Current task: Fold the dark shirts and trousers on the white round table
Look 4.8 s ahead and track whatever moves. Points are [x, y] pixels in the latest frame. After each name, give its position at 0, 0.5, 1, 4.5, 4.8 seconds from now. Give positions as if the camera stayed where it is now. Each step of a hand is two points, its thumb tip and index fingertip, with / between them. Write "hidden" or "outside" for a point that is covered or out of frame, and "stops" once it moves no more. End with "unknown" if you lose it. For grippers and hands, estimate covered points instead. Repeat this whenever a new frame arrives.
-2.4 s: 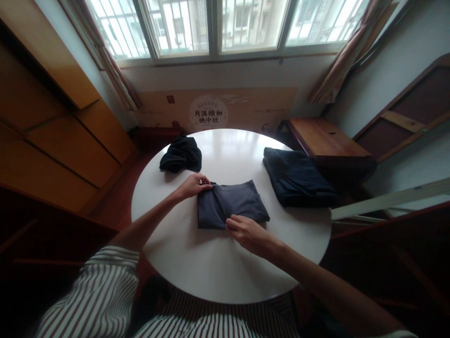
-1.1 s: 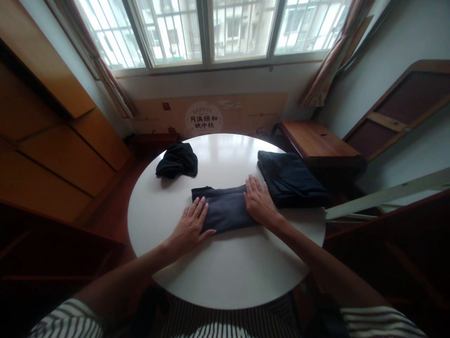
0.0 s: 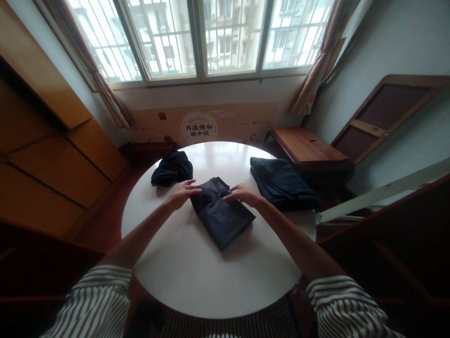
folded dark gray garment: [223, 213] [223, 214] [275, 167] [283, 179] [283, 179]
black polo shirt with striped sleeve: [172, 168] [172, 168] [172, 168] [221, 206] [210, 199]
left hand: [203, 191]/[199, 182] [201, 196]/[204, 190] [264, 181]/[266, 181] [215, 201]/[217, 194] [197, 174]/[196, 171]
right hand: [222, 200]/[228, 195] [223, 199]/[221, 189] [280, 152]/[277, 151] [234, 189]/[228, 188] [231, 186]/[233, 178]

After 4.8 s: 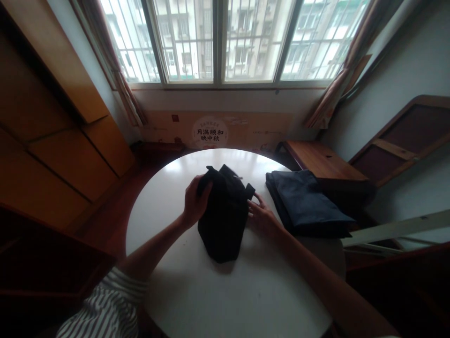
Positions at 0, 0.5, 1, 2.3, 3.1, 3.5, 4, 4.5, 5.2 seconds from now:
black polo shirt with striped sleeve: [224, 213] [223, 222] [227, 227] [226, 263] [219, 223] [222, 236] [222, 232] [222, 225] [225, 226]
left hand: [213, 184]/[212, 181] [224, 199]/[217, 190] [220, 210]/[213, 203] [196, 231]/[208, 229] [198, 194]/[191, 185] [217, 189]/[215, 184] [231, 184]/[224, 172] [219, 168]/[220, 158] [201, 218]/[194, 202]
right hand: [248, 201]/[248, 191] [241, 219]/[238, 213] [245, 213]/[242, 199] [246, 234]/[244, 234] [241, 254]/[235, 232] [239, 230]/[238, 231] [240, 209]/[237, 202] [239, 208]/[235, 198] [244, 215]/[238, 210]

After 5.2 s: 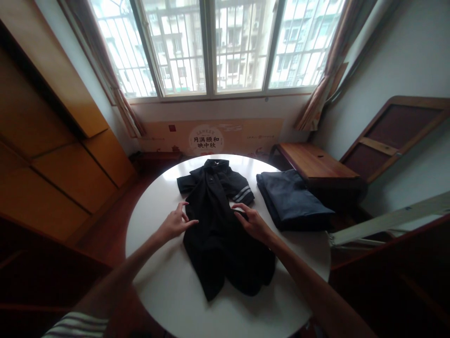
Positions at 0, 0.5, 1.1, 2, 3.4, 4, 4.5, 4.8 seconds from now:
black polo shirt with striped sleeve: [219, 225] [211, 223] [213, 223] [216, 223] [213, 237] [215, 221] stops
left hand: [197, 219]/[190, 204] [163, 209]/[166, 204] [183, 201]/[181, 195] [186, 166]/[188, 162] [206, 197]/[208, 192] [215, 179]/[213, 173] [213, 176]/[213, 174] [207, 218]/[214, 218]
right hand: [235, 213]/[230, 209] [247, 228]/[245, 232] [250, 232]/[242, 232] [249, 211]/[241, 213] [219, 207]/[216, 199] [219, 180]/[222, 174] [220, 199]/[224, 188] [257, 280]/[245, 254]

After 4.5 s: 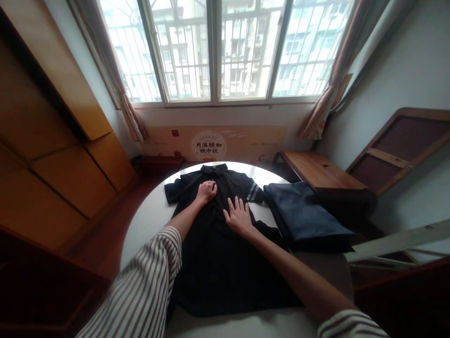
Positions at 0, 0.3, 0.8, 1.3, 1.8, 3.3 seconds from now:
black polo shirt with striped sleeve: [218, 237] [222, 237] [221, 239] [218, 251] [216, 249] [214, 238]
left hand: [217, 186]/[217, 184] [212, 236]/[220, 235] [159, 308]/[175, 301] [175, 234]/[176, 238] [200, 190]/[196, 185] [165, 186]/[161, 183]
right hand: [224, 212]/[229, 200] [269, 315]/[254, 280] [309, 305]/[292, 296] [277, 311]/[275, 298] [210, 210]/[210, 199] [196, 314]/[190, 294]

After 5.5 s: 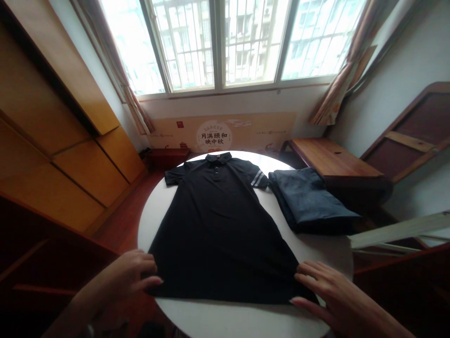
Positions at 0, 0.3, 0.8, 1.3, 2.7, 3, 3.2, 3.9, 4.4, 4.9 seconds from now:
left hand: [159, 277]/[154, 278] [227, 203]/[225, 203] [235, 199]/[233, 188] [235, 199]/[233, 188] unknown
right hand: [295, 287]/[293, 280] [260, 182]/[263, 186] [253, 171]/[261, 172] unknown

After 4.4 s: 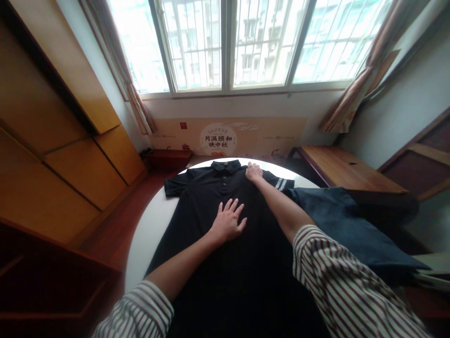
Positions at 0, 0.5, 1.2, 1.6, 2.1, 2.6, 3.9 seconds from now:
black polo shirt with striped sleeve: [231, 242] [229, 245] [228, 248] [229, 249] [230, 256] [230, 251] [230, 258]
left hand: [247, 220]/[244, 205] [233, 208]/[236, 203] [169, 186]/[166, 187] [166, 179]/[164, 179] [184, 183]/[184, 177] [202, 206]/[203, 201] outside
right hand: [246, 169]/[247, 165] [235, 193]/[239, 185] outside/[215, 331] outside outside outside outside

